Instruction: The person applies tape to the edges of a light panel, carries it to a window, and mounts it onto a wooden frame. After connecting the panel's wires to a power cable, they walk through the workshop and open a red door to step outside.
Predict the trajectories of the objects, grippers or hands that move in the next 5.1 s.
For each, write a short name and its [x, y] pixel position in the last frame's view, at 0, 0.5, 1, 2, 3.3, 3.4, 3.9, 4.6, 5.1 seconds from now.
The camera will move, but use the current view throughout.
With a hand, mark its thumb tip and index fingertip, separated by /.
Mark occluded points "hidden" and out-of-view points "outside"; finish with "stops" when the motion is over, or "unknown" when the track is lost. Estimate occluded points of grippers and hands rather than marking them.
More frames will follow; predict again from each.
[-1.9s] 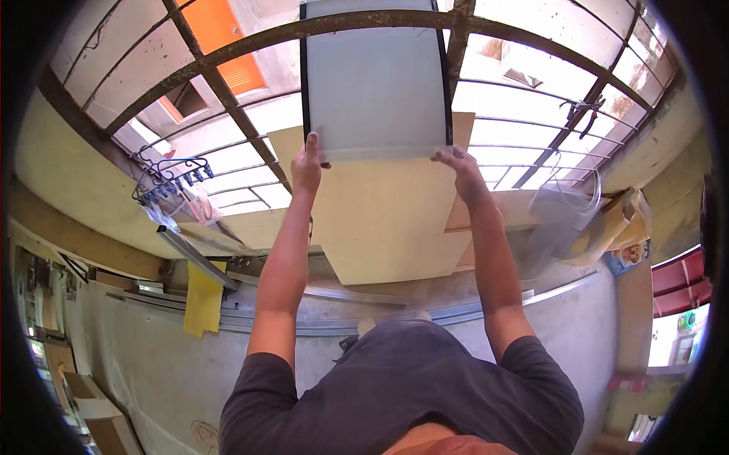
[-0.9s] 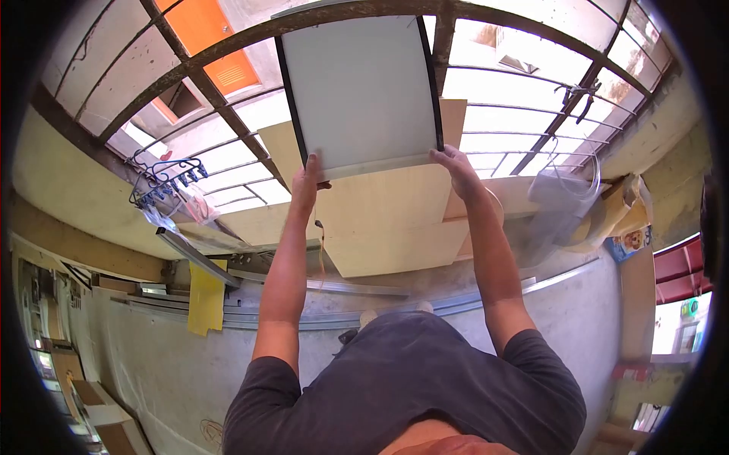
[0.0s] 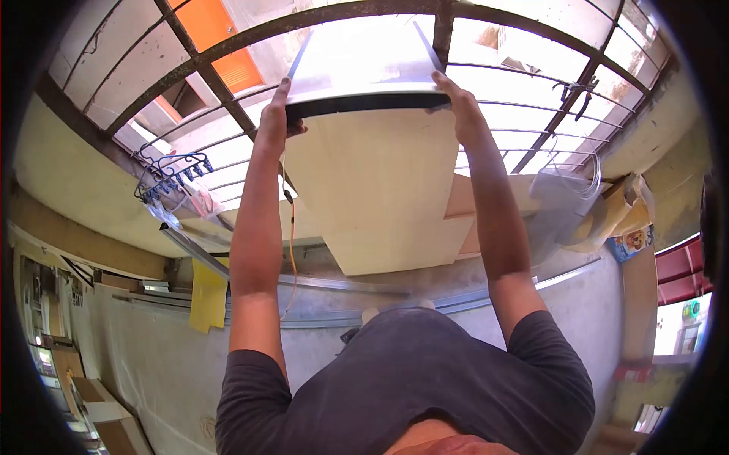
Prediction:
white light panel with black edges: [364, 63] [364, 68] [364, 64] [368, 79] [352, 71] [348, 74] [365, 71] [338, 66] [325, 68]
red and yellow power cable: [292, 233] [292, 233] [292, 233] [292, 233] [292, 233] [292, 233] [299, 239] [314, 191] [277, 187]
left hand: [286, 82]/[300, 106] [294, 93]/[302, 101] [294, 95]/[302, 102] [294, 95]/[304, 101] [301, 116]/[299, 123] [300, 120]/[300, 125] [290, 165]/[298, 159] [306, 190]/[304, 184] [270, 180]/[279, 189]
right hand: [439, 75]/[429, 90] [429, 86]/[439, 92] [335, 95]/[356, 76] [439, 296]/[446, 297] [454, 131]/[443, 103] [445, 119]/[442, 100] [421, 101]/[453, 73] [369, 79]/[364, 56] [345, 60]/[345, 42]

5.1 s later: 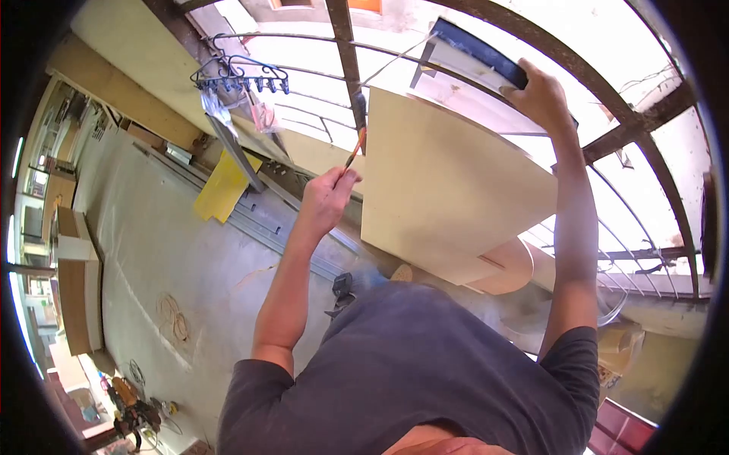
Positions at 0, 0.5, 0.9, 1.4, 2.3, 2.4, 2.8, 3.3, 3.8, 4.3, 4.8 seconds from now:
white light panel with black edges: [478, 77] [463, 76] [460, 83] [465, 90] [456, 101] [453, 97] [444, 91] [448, 97] [455, 98] [449, 102] [453, 106]
red and yellow power cable: [351, 159] [440, 129] [391, 176] [339, 100] [316, 41] [328, 68] [362, 123] [361, 106] stops
large pale plywood board: [444, 188] [444, 188] [444, 188] [444, 188] [444, 188] [444, 188] [444, 188] [452, 186] [447, 187] [441, 230] [443, 231]
left hand: [353, 173]/[356, 182] [427, 144]/[426, 146] [346, 203]/[345, 202] [309, 112]/[315, 113] [300, 49]/[304, 44] [315, 88]/[320, 81] [342, 153]/[354, 156] [369, 115]/[372, 106] [381, 95]/[380, 104] [356, 130]/[368, 143] [352, 130]/[370, 142]
right hand: [506, 87]/[517, 66] [487, 73]/[499, 64] [488, 70]/[494, 48] [479, 83]/[487, 77] [469, 105]/[472, 95] [468, 101]/[470, 91] [474, 86]/[473, 76] [476, 85]/[477, 69] [481, 87]/[480, 70] [478, 89]/[481, 76] [479, 92]/[481, 83]

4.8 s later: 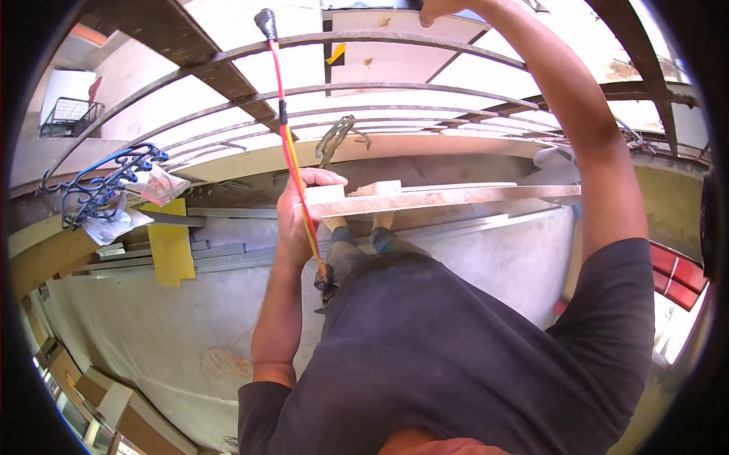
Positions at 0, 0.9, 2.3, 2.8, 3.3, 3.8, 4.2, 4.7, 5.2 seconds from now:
white light panel with black edges: [393, 51] [388, 44] [274, 51] [264, 72] [274, 53] [294, 62] [273, 94] [248, 104] [257, 88]
red and yellow power cable: [293, 165] [293, 165] [293, 165] [293, 165] [293, 165] [334, 161] [300, 171] [362, 192] [332, 198]
large pale plywood board: [439, 200] [428, 160] [408, 139] stops
left hand: [311, 207]/[329, 182] [323, 149]/[312, 129] [233, 85]/[200, 64] [249, 72]/[230, 50] [258, 50]/[240, 49] [276, 58]/[255, 41] [272, 75]/[274, 51] [242, 85]/[240, 60] [247, 70]/[238, 50]
right hand: [428, 23]/[420, 7] [428, 27]/[413, 8] [321, 9]/outside [319, 34]/[308, 18] [401, 164]/[404, 141] [313, 210]/[321, 218] [317, 193]/[290, 223] [302, 211]/[272, 230] [315, 212]/[311, 222]

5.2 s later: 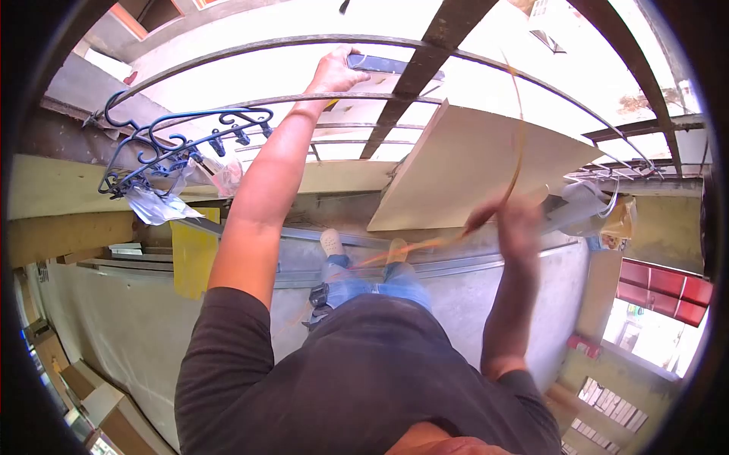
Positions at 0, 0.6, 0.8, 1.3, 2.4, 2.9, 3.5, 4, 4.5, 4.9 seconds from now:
white light panel with black edges: [374, 96] [369, 108] [369, 104] [356, 109] [358, 99] [359, 111] [358, 119] [363, 119] [360, 126] [355, 126]
red and yellow power cable: [513, 182] [459, 171] [456, 162] [465, 188] stops
left hand: [368, 75]/[359, 55] [364, 85]/[356, 69] [362, 85]/[355, 66] [353, 92]/[349, 71] [335, 97]/[322, 81] [300, 179]/[299, 177] [334, 179]/[328, 173] [343, 140]/[320, 124] [346, 135]/[335, 127] [340, 127]/[331, 121]
right hand: [498, 192]/[475, 206] [403, 217]/[397, 215] [391, 179]/[392, 171] [448, 240]/[440, 243] [407, 83]/[406, 67] [403, 96]/[403, 82] [398, 103]/[398, 90] [403, 101]/[393, 81] [447, 69]/[451, 63] [410, 254]/[426, 224]

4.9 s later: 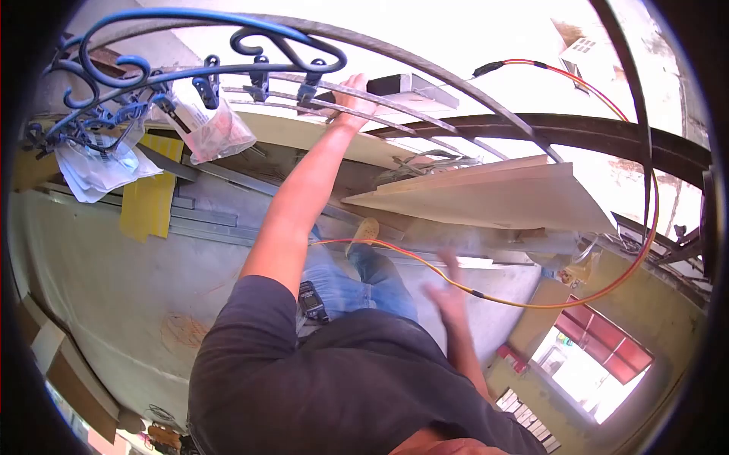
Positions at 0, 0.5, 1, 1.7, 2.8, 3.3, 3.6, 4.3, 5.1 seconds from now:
white light panel with black edges: [393, 100] [389, 97] [387, 113] [374, 123] [356, 114] [365, 122] [365, 122] [362, 120] [362, 112]
red and yellow power cable: [552, 306] [552, 306] [546, 263] [568, 305] [557, 305] [564, 300] [566, 288] [569, 284] [559, 292]
left hand: [373, 94]/[365, 84] [378, 99]/[369, 79] [390, 111]/[389, 100] [375, 110]/[373, 105] [374, 109]/[369, 100] [390, 108]/[383, 96] [389, 102]/[380, 89] [377, 107]/[365, 92] [380, 103]/[367, 84]
right hand: [427, 287]/[448, 252] [375, 237]/[379, 216] [490, 275]/[466, 280] [645, 245]/[651, 230] [637, 258]/[646, 246] [635, 259]/[646, 245] [620, 253]/[642, 232] [599, 275]/[618, 198] [548, 288]/[549, 266]

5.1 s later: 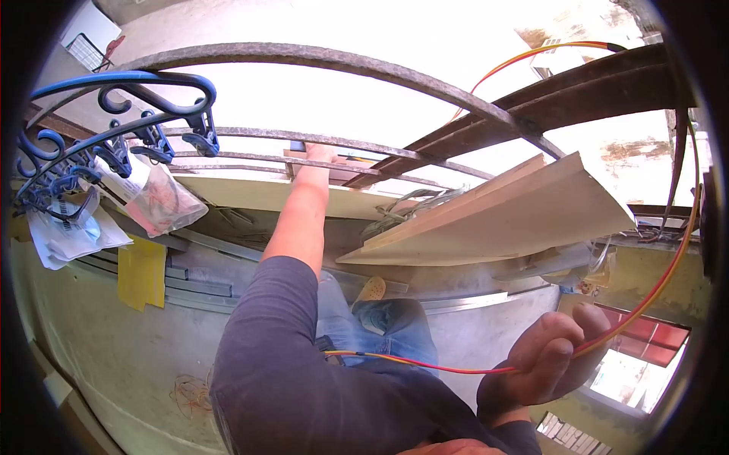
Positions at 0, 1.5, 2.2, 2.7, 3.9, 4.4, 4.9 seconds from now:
white light panel with black edges: [333, 163] [342, 143] [351, 132] hidden hidden hidden hidden
red and yellow power cable: [592, 344] [551, 365] [535, 347] [380, 347] [394, 341] outside hidden
left hand: [350, 150]/[334, 132] [349, 146]/[345, 142] [339, 201]/[333, 183] [375, 372]/[358, 306] [393, 343]/[348, 321] [508, 376]/[515, 361] [442, 357]/[436, 347]
right hand: [575, 341]/[573, 305] [496, 359]/[493, 318] [523, 430]/[500, 304] [479, 381]/[481, 367] [474, 405]/[466, 405] [456, 418]/[446, 421] [494, 420]/[485, 421]

